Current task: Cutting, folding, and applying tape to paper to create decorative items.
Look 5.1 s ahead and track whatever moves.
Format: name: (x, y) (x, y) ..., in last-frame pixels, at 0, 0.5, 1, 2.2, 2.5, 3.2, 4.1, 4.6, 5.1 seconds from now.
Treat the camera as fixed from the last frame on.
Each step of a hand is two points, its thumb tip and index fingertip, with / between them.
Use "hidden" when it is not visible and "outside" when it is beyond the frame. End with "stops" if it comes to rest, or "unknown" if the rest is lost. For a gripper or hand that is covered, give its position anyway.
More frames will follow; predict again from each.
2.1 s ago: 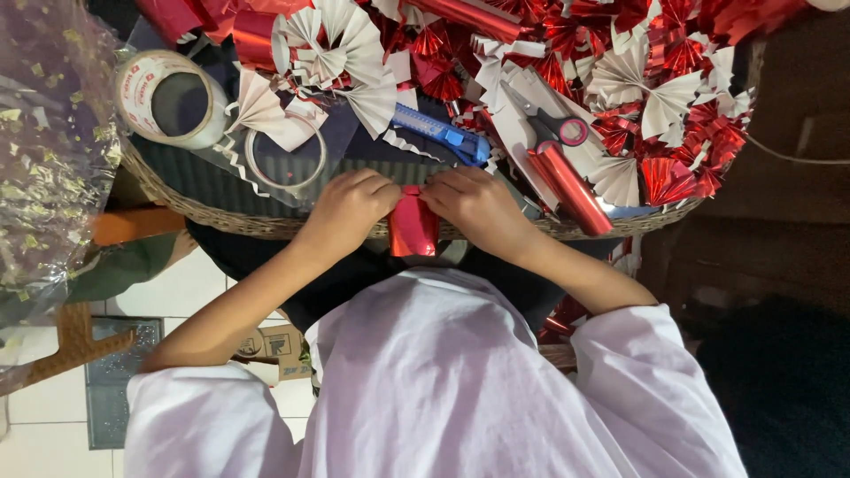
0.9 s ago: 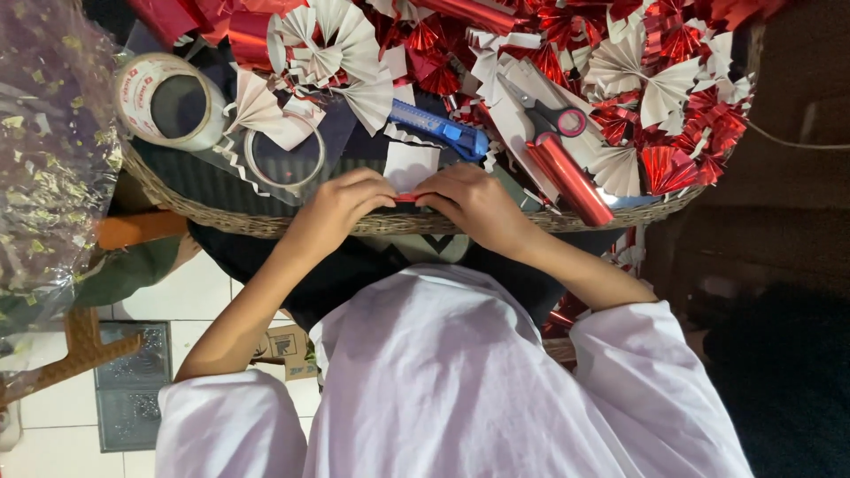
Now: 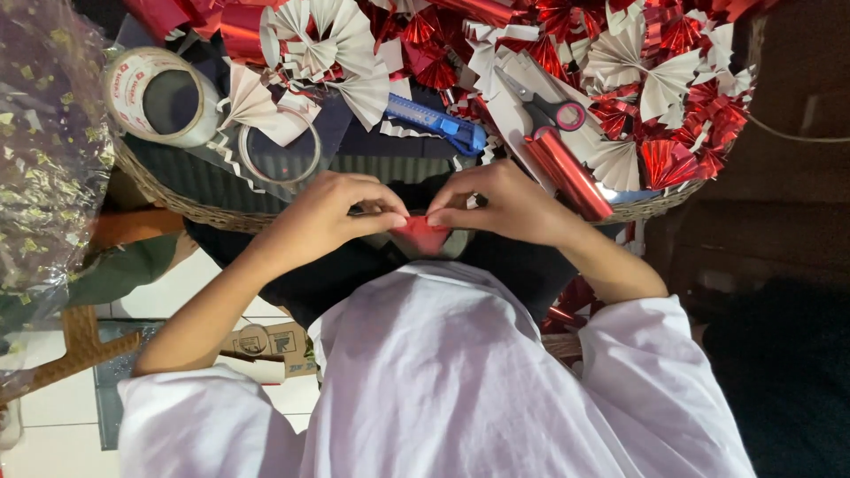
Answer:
small red foil paper with white back: (420, 234) (406, 195) (406, 197) (406, 164) (409, 157) (402, 192) (408, 197) (409, 175) (402, 165)
left hand: (401, 217)/(402, 215) (387, 172)/(382, 176) (386, 178)/(390, 178) (376, 180)/(392, 179) (379, 179)/(394, 176) (388, 184)/(386, 180) (390, 184)/(394, 183) (385, 178)/(393, 181) (379, 177)/(391, 174)
right hand: (429, 218)/(427, 213) (419, 175)/(422, 175) (418, 175)/(416, 164) (415, 188)/(416, 183) (423, 180)/(422, 177) (419, 180)/(427, 180) (415, 185)/(422, 181) (425, 183)/(425, 187) (413, 184)/(416, 177)

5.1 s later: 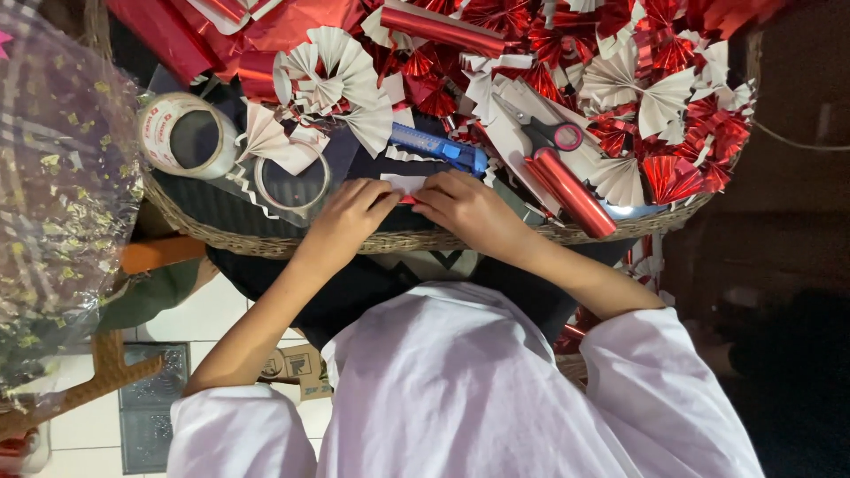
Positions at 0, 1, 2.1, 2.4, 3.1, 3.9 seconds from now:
small red foil paper with white back: (405, 189) (412, 186) (415, 213) (413, 215) (416, 229) (429, 260)
left hand: (384, 201)/(396, 198) (392, 196)/(395, 188) (397, 219)/(399, 210) (397, 215)/(396, 215) (408, 236)/(406, 228) (423, 273)/(434, 255)
right hand: (416, 207)/(419, 199) (425, 198)/(425, 189) (433, 217)/(430, 213) (429, 218)/(427, 213) (430, 220)/(425, 217) (513, 195)/(518, 182)

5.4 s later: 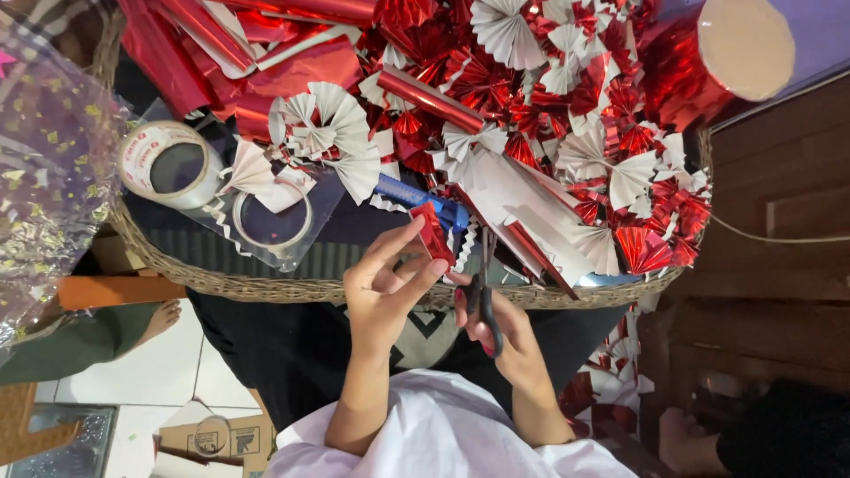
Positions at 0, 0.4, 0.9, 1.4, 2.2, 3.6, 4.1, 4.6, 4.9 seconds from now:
small red foil paper with white back: (433, 234) (432, 244) (425, 244) (425, 245) (436, 248) (459, 270) (455, 270) (448, 268) (444, 257)
black and pink scissors: (483, 289) (457, 310) (449, 311) (452, 314) (459, 314) (472, 312) (468, 305) (459, 293) (457, 276)
left hand: (445, 265)/(419, 220) (442, 278)/(417, 229) (435, 276)/(409, 228) (433, 276)/(409, 228) (440, 280)/(419, 231) (460, 306)/(448, 252) (455, 309)/(446, 255) (448, 301)/(442, 250) (446, 283)/(435, 232)
right hand: (469, 323)/(450, 286) (457, 353)/(433, 305) (446, 351)/(425, 318) (446, 356)/(429, 307) (446, 349)/(439, 311) (459, 343)/(452, 324) (452, 333)/(451, 327) (452, 314)/(441, 321) (441, 300)/(437, 306)

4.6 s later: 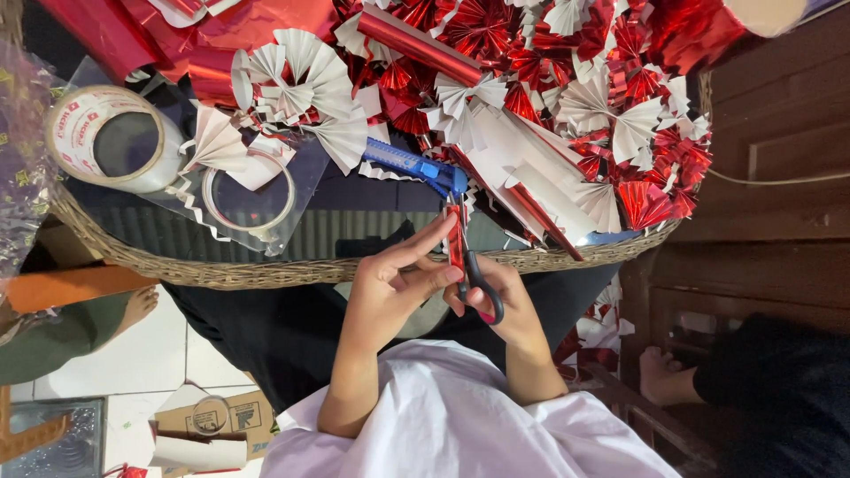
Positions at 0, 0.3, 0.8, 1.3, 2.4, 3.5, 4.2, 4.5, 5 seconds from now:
small red foil paper with white back: (454, 239) (450, 226) (417, 213) (402, 209) (389, 195) stops
black and pink scissors: (469, 266) (463, 247) (466, 231) (456, 211) hidden (465, 212) stops
thin white tape roll: (248, 194) (248, 194) (248, 194) (248, 194) (288, 198) (438, 292) (416, 271) (412, 266) (418, 277)
left hand: (457, 275)/(448, 220) (454, 255)/(439, 200) (418, 220)/(405, 188) (407, 216)/(379, 196) (329, 227)/(322, 227) (467, 329)/(432, 311) (452, 316)/(404, 288) (454, 311)/(400, 285) (453, 326)/(402, 285)
right hand: (466, 290)/(450, 295) (450, 274)/(444, 279) (483, 251)/(487, 223) (473, 229)/(478, 210) (396, 218)/(403, 182) (504, 277)/(470, 228) (471, 316)/(479, 261) (458, 305)/(478, 264) (464, 315)/(483, 280)

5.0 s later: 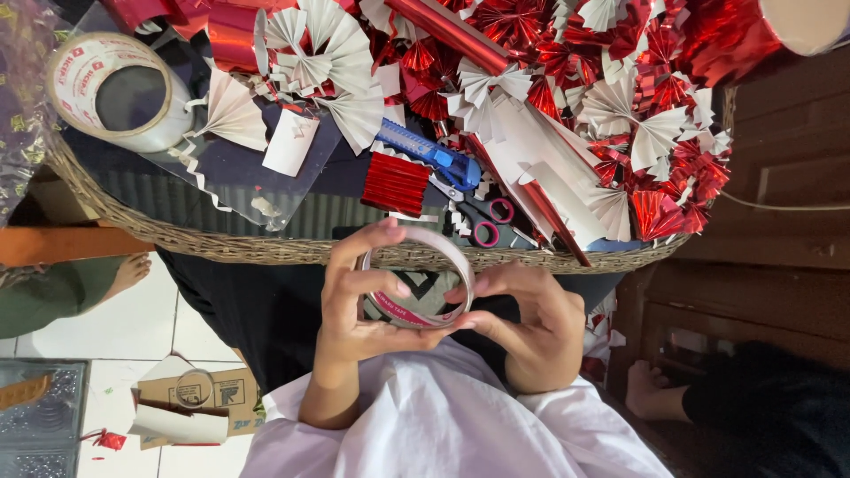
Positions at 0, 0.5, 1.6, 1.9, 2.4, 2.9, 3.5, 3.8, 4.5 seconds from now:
thin white tape roll: (417, 276) (426, 260) (430, 299) (442, 307) (450, 303) (458, 306) (469, 308) (465, 305) (449, 303)
left hand: (447, 328)/(399, 282) (443, 330)/(423, 251) (444, 307)/(431, 280) (457, 312)/(449, 290) (467, 313)/(459, 284) (482, 318)/(474, 288) (484, 319)/(478, 291) (475, 313)/(467, 290) (464, 315)/(455, 289)
right hand: (460, 319)/(483, 285) (457, 299)/(480, 269) (456, 309)/(471, 306) (461, 321)/(473, 318) (483, 308)/(487, 304) (473, 305)/(489, 319) (488, 310)/(499, 322) (488, 308)/(505, 327) (477, 316)/(490, 327)

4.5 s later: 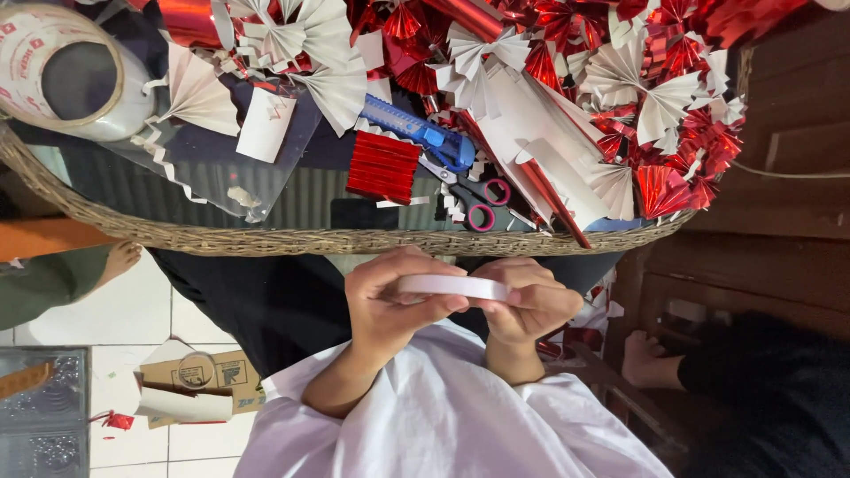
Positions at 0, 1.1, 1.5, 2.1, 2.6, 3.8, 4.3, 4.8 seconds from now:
thin white tape roll: (453, 287) (473, 297) (436, 297) (438, 288) (452, 293) (435, 296) stops
right hand: (483, 298)/(495, 307) (508, 311)/(515, 314) (459, 309)/(468, 309) (465, 299)/(473, 305) (480, 307)/(492, 315) (464, 303)/(468, 314) (474, 312)/(484, 312) (463, 307)/(473, 307)

